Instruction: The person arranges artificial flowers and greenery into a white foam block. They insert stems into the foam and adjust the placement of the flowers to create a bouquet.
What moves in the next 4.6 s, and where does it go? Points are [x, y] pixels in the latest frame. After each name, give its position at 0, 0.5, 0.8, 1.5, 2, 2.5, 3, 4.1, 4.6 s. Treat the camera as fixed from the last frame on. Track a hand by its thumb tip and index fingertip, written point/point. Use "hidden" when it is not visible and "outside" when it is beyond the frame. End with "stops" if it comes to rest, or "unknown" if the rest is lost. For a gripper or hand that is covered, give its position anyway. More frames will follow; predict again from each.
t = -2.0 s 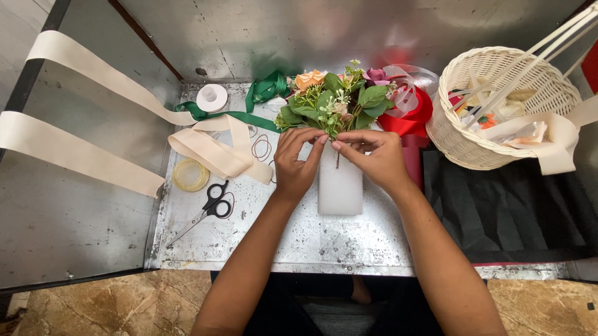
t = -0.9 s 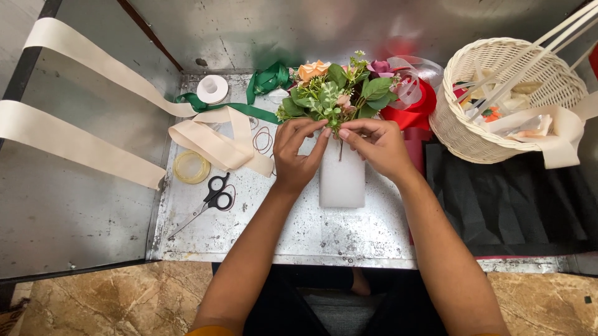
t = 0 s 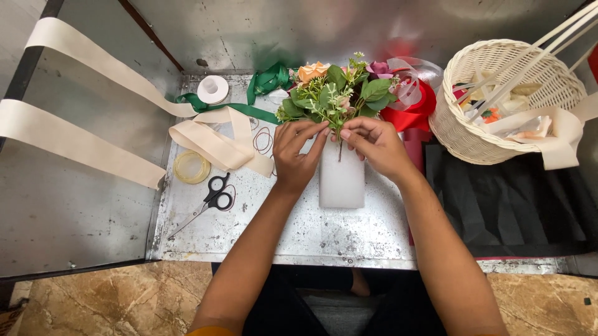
green sprig with small white buds: [333, 105] [331, 107] [330, 106] [327, 105] [326, 104] [325, 104] [327, 105] [345, 105] [343, 107]
left hand: [327, 128]/[326, 122] [324, 128]/[325, 123] [322, 128]/[324, 124] [317, 123]/[314, 119] [314, 120]/[315, 118] [316, 121]/[316, 118] [312, 121]/[309, 108] [339, 136]/[338, 129] [339, 138]/[337, 130]
right hand: [346, 134]/[340, 130] [343, 139]/[338, 133] [342, 138]/[338, 131] [342, 136]/[338, 131] [342, 136]/[338, 131] [342, 136]/[338, 130] [340, 138]/[339, 128] [344, 126]/[352, 111] [347, 121]/[349, 118]

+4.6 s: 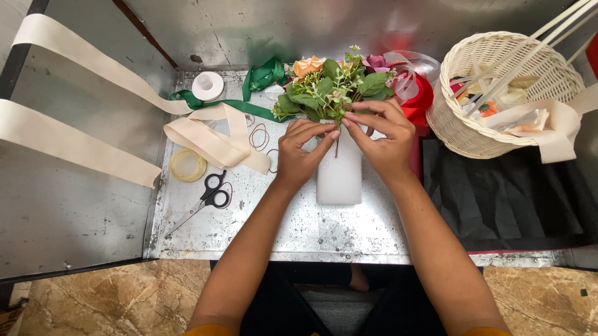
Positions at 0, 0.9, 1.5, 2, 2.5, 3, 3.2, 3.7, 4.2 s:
green sprig with small white buds: [340, 101] [340, 103] [344, 101] [341, 103] [338, 107] [338, 119] [333, 123] [336, 114] [327, 112]
left hand: [337, 132]/[335, 124] [337, 134]/[334, 129] [335, 130]/[334, 124] [333, 131]/[331, 122] [333, 129]/[331, 119] [332, 131]/[332, 124] [331, 128]/[325, 123] [316, 121]/[320, 118] [320, 123]/[316, 119]
right hand: [345, 115]/[346, 113] [341, 120]/[343, 117] [345, 117]/[349, 111] [344, 119]/[346, 117] [340, 123]/[345, 112] [338, 129]/[336, 126] [339, 129]/[335, 123] [338, 127]/[338, 118] [341, 121]/[343, 113]

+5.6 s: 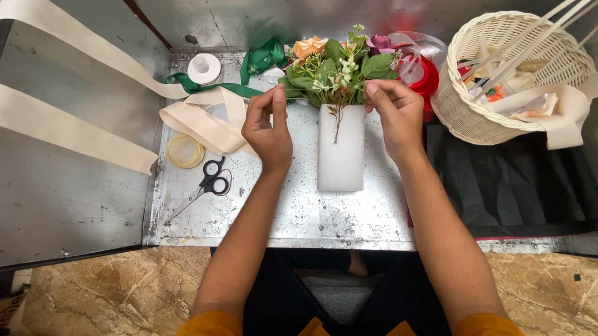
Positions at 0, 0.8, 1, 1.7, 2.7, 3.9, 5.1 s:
green sprig with small white buds: [338, 79] [354, 68] [358, 64] [339, 86] [336, 85] [369, 62] [342, 86]
left hand: [279, 93]/[281, 85] [296, 105]/[302, 106] [296, 109]/[305, 108] [316, 103]/[311, 95] [296, 95]/[296, 92] [275, 91]/[274, 88] [325, 109]/[308, 91]
right hand: [369, 85]/[367, 81] [383, 77]/[380, 71] [386, 75]/[383, 68] [366, 88]/[364, 82] [369, 88]/[366, 85] [393, 75]/[388, 69] [373, 86]/[367, 82]

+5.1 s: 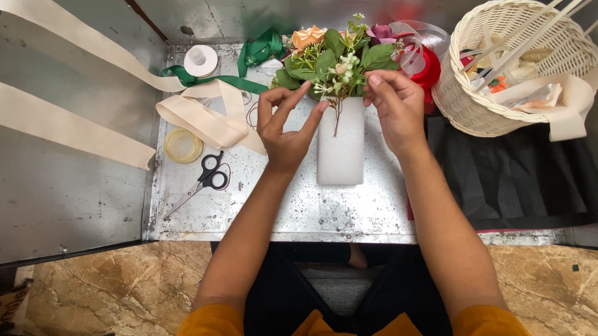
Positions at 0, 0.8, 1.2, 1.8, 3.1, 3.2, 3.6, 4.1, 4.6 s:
green sprig with small white buds: [341, 77] [349, 68] [354, 64] [362, 61] [339, 75] [339, 76] [339, 75] [341, 86] [340, 113]
left hand: [324, 101]/[307, 83] [308, 92]/[306, 88] [298, 91]/[296, 87] [268, 81]/[267, 77] [310, 95]/[308, 90] [310, 95]/[309, 90] [312, 95]/[309, 91] [312, 91]/[309, 88] [309, 131]/[307, 127]
right hand: [373, 77]/[367, 73] [382, 73]/[375, 68] [382, 72]/[375, 68] [385, 73]/[380, 69] [376, 77]/[372, 74] [377, 78]/[372, 75] [379, 76]/[375, 71] [372, 80]/[369, 77] [363, 106]/[352, 97]

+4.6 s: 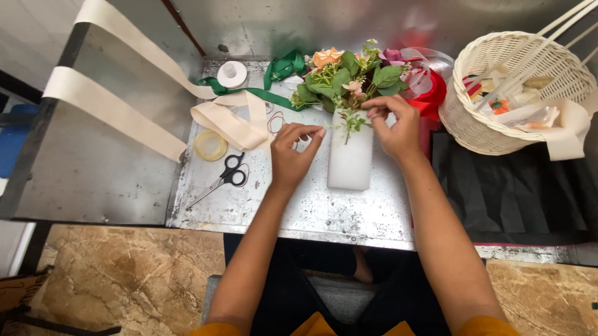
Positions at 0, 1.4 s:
right hand: [372, 116]/[362, 107] [242, 172]/[241, 174]

